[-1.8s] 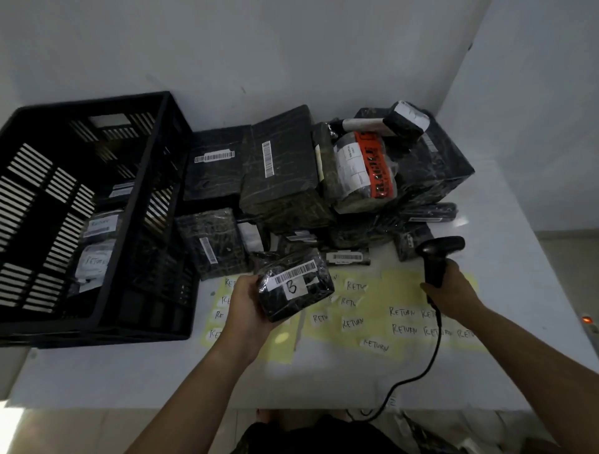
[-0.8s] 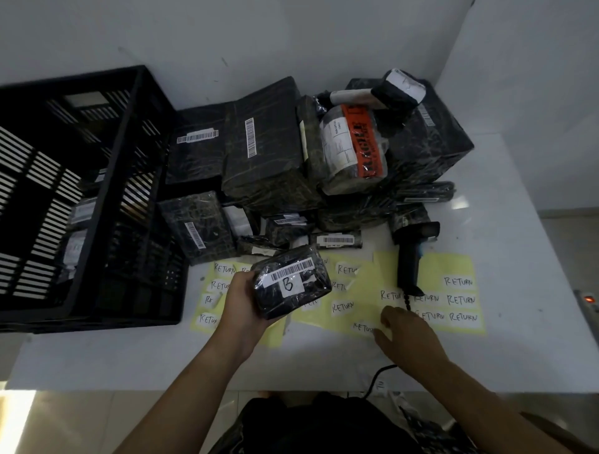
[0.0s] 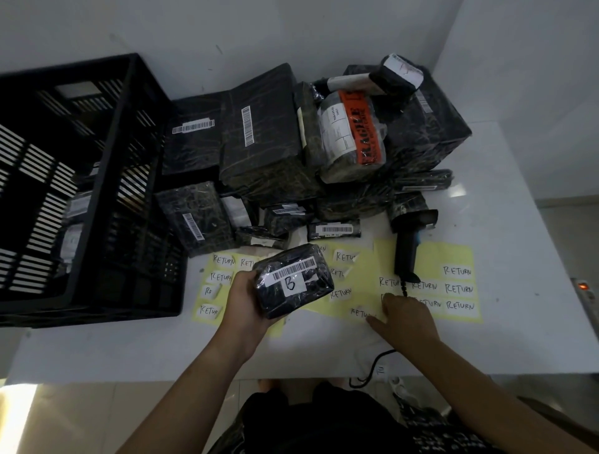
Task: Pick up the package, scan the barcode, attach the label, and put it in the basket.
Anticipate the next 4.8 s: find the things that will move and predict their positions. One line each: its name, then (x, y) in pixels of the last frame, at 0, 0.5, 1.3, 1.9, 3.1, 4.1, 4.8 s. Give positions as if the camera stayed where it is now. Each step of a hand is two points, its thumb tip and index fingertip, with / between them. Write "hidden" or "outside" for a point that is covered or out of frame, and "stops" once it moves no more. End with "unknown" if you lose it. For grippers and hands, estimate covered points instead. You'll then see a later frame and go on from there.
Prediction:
small black wrapped package: (293, 280) (288, 289) (289, 294) (260, 292) (228, 291) (242, 278) (156, 248)
white RETURN label: (362, 315) (362, 315) (366, 298) (275, 297) (242, 293) (246, 283) (156, 254)
left hand: (259, 272)/(287, 265) (253, 282)/(281, 272) (253, 285)/(282, 280) (219, 269)/(250, 275) (237, 291)/(227, 262) (237, 273)/(227, 244) (92, 232)/(133, 198)
right hand: (368, 313)/(386, 310) (374, 314)/(363, 299) (369, 293)/(373, 294) (281, 282)/(279, 289) (232, 296)/(243, 282) (257, 264)/(269, 231) (207, 249)/(219, 224)

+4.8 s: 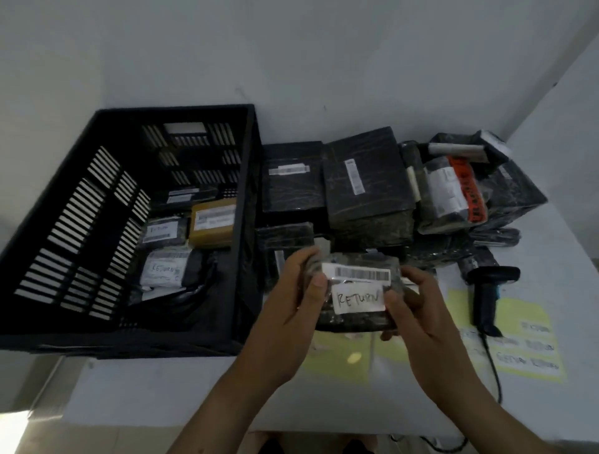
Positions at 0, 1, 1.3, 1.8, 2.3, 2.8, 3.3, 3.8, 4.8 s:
small black wrapped package: (354, 292) (174, 183) (167, 185) (164, 195) stops
flat black wrapped box: (283, 251) (283, 251) (283, 251) (283, 251) (283, 251) (283, 251) (286, 255) (288, 259) (380, 290)
white RETURN label: (358, 299) (171, 183) (164, 185) (161, 195) stops
left hand: (319, 275)/(321, 241) (89, 172)/(93, 156) (88, 171)/(93, 155) (92, 173)/(97, 157) (90, 174)/(89, 160) (221, 214)/(226, 191) (255, 224)/(240, 190) (253, 224)/(240, 191) (364, 311)/(361, 290)
right hand: (393, 296)/(391, 272) (187, 177)/(204, 175) (180, 176)/(193, 178) (172, 198)/(184, 192) (142, 216)/(155, 183) (276, 279)/(283, 237) (304, 246)/(309, 207) (302, 242)/(294, 232) (505, 300)/(509, 300)

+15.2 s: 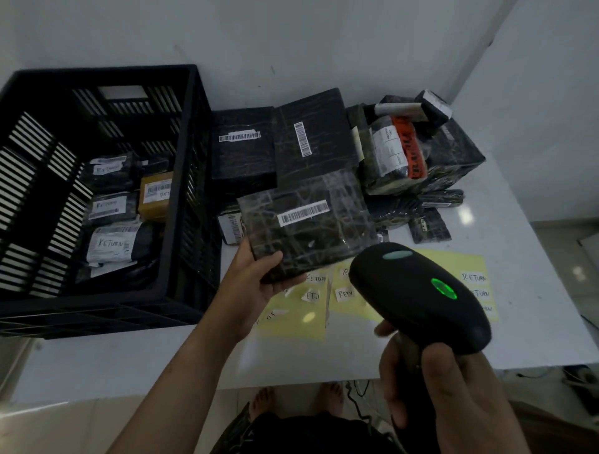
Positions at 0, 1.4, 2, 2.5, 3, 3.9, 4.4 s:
flat black wrapped box: hidden hidden hidden hidden hidden (359, 282) (315, 277)

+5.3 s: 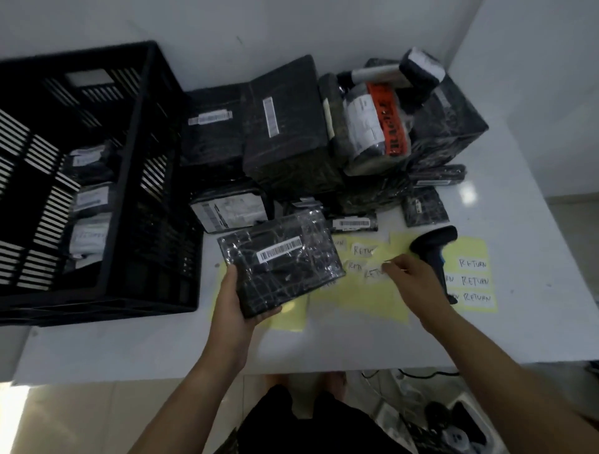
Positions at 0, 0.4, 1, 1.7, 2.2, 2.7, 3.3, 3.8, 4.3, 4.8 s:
flat black wrapped box: (281, 260) (289, 262) (275, 253) (283, 241) (277, 237) (296, 235) (290, 215) (130, 162) (49, 175) (69, 190)
white RETURN label: (376, 272) (289, 283) (280, 269) (285, 258) (275, 254) (293, 252) (284, 232) (130, 179) (49, 188) (68, 200)
left hand: (234, 262)/(260, 258) (260, 274)/(260, 258) (266, 272)/(254, 253) (265, 256)/(257, 240) (262, 243)/(249, 223) (284, 240)/(264, 218) (245, 221)/(241, 208) outside outside outside
right hand: (383, 264)/(386, 274) (302, 266)/(317, 281) (289, 260)/(301, 273) (302, 245)/(337, 208) (292, 244)/(341, 197) (309, 243)/(360, 195) (347, 235)/(346, 209) (181, 182)/(182, 157) (75, 176)/(86, 151) (81, 200)/(93, 178)

